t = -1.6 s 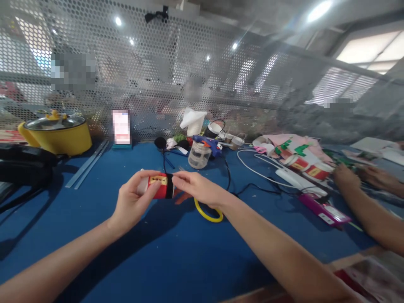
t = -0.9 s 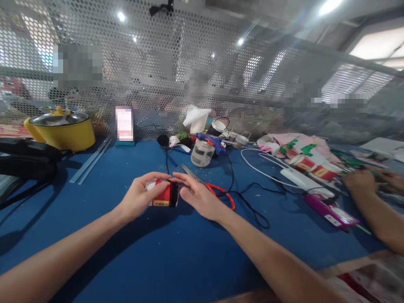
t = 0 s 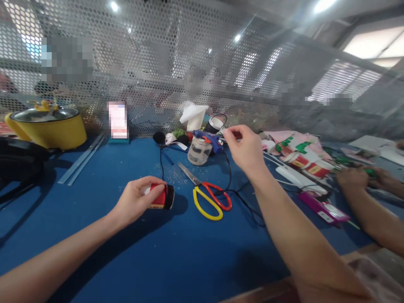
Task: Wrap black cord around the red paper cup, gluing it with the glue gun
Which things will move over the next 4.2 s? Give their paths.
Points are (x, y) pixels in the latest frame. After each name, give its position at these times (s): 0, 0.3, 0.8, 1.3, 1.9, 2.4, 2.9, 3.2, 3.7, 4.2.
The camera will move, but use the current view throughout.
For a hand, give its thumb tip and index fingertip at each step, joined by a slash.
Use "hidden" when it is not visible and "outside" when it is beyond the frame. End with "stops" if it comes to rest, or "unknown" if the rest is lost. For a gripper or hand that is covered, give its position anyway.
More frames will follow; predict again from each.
blue glue gun: (209, 138) (209, 138) (209, 138) (211, 141) (200, 178) (195, 194) (192, 202) (191, 202) (191, 198) (190, 193)
left hand: (165, 187)/(165, 188) (166, 188)/(168, 186) (165, 185)/(165, 187) (165, 184)/(163, 187) (161, 180)/(158, 187) stops
right hand: (220, 133)/(219, 136) (168, 166)/(157, 181) (210, 132)/(208, 135) (210, 138)/(211, 145) (196, 191)/(196, 198) (189, 205)/(193, 214) (188, 212)/(199, 223) (188, 213)/(198, 222) (186, 209)/(193, 219) (186, 204)/(192, 216)

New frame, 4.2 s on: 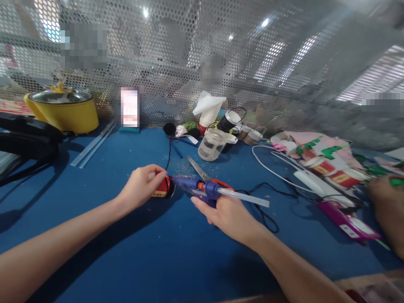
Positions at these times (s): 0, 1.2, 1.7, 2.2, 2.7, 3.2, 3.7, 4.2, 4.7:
blue glue gun: (199, 188) (202, 190) (204, 190) (199, 182) (202, 193) (200, 198) (220, 165) (226, 130) (227, 132)
right hand: (194, 197)/(199, 210) (197, 201)/(200, 208) (198, 200)/(200, 206) (195, 194)/(201, 206) (197, 202)/(205, 217) (197, 209)/(201, 218) (213, 174)/(215, 183) (221, 127)/(221, 135) unknown

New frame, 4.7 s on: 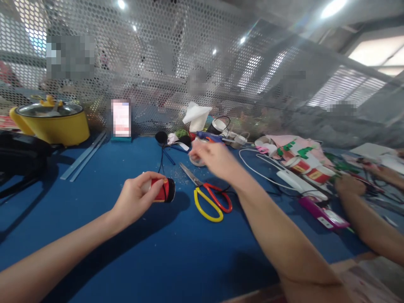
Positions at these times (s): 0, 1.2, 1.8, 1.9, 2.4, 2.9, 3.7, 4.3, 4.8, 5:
red paper cup: (158, 189) (156, 197) (157, 197) (158, 199) (166, 201) (167, 201) (165, 196) (151, 187) stops
black cord: (160, 167) (177, 179) (177, 181) (177, 181) (178, 181) (177, 180) (173, 181) (165, 167) stops
left hand: (162, 182)/(164, 181) (162, 183)/(162, 180) (163, 184)/(162, 182) (164, 184)/(163, 183) (174, 191)/(171, 188) (175, 196)/(174, 192) (171, 192)/(170, 187) (154, 171)/(156, 169) stops

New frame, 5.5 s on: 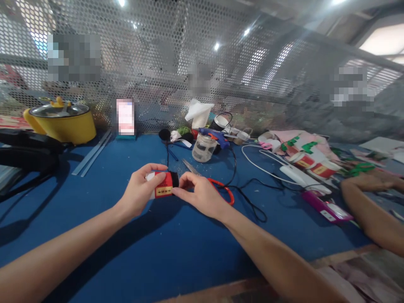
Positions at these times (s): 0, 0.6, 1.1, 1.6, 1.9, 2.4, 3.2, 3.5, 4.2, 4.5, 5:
red paper cup: (163, 184) (165, 185) (171, 198) (164, 191) (158, 187) (157, 182) stops
blue glue gun: (215, 136) (215, 136) (215, 136) (215, 136) (215, 136) (213, 133) (193, 176) (192, 180) (190, 188) (191, 185) (193, 181)
left hand: (169, 172)/(166, 169) (172, 177)/(171, 168) (177, 188)/(181, 186) (174, 182)/(171, 185) (168, 178)/(164, 181) (163, 174)/(163, 177) (161, 175)/(160, 178) (161, 175)/(161, 177) stops
right hand: (173, 189)/(182, 189) (179, 184)/(184, 191) (185, 173)/(167, 177) (203, 163)/(195, 162) (223, 130)/(225, 135) (209, 137)/(213, 141) (187, 185)/(192, 191) unknown

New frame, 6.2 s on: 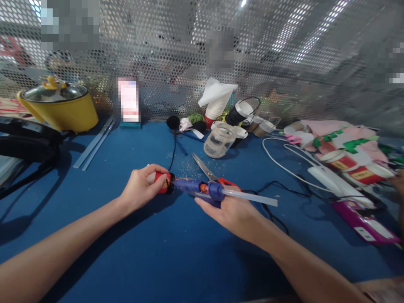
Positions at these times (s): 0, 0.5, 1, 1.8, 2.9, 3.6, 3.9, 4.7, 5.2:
blue glue gun: (201, 189) (205, 183) (205, 180) (204, 183) (204, 180) (205, 183) (202, 189) (242, 121) (235, 129)
black cord: (171, 165) (171, 165) (171, 165) (171, 164) (172, 164) (171, 164) (171, 164) (171, 159) (170, 156)
right hand: (200, 199)/(196, 200) (200, 193)/(203, 199) (199, 189)/(202, 195) (198, 194)/(202, 199) (198, 190)/(203, 196) (199, 192)/(201, 198) (199, 201)/(198, 199) (239, 127)/(239, 134) (247, 122)/(247, 141)

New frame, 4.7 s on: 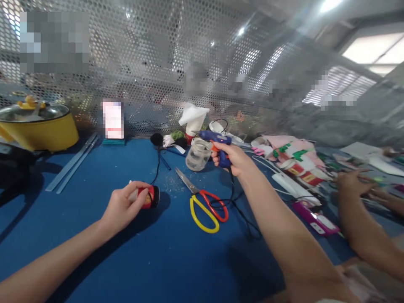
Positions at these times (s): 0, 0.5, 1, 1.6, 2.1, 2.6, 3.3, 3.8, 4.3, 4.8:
red paper cup: (145, 196) (145, 194) (150, 199) (152, 203) (154, 204) (153, 204) (153, 205) (155, 193) (156, 202) (149, 209)
blue glue gun: (217, 141) (212, 146) stops
black cord: (156, 176) (155, 173) (155, 181) (167, 183) (165, 190) (164, 191) (160, 177) (165, 173) (164, 181) (153, 181)
left hand: (147, 189)/(150, 188) (148, 193)/(153, 189) (156, 206)/(161, 202) (156, 193)/(157, 191) (155, 204)/(157, 204) (154, 206)/(160, 205) (155, 208)/(161, 207) (155, 204)/(161, 193) (162, 194)/(164, 183) (159, 196)/(156, 198)
right hand: (215, 145)/(215, 151) (221, 141)/(222, 156) (150, 175)/(146, 189) (167, 167)/(166, 174) (162, 173)/(163, 182) (159, 178)/(161, 188) (156, 183)/(159, 193) (169, 170)/(156, 187) (166, 202)/(160, 185) (214, 152)/(208, 147)

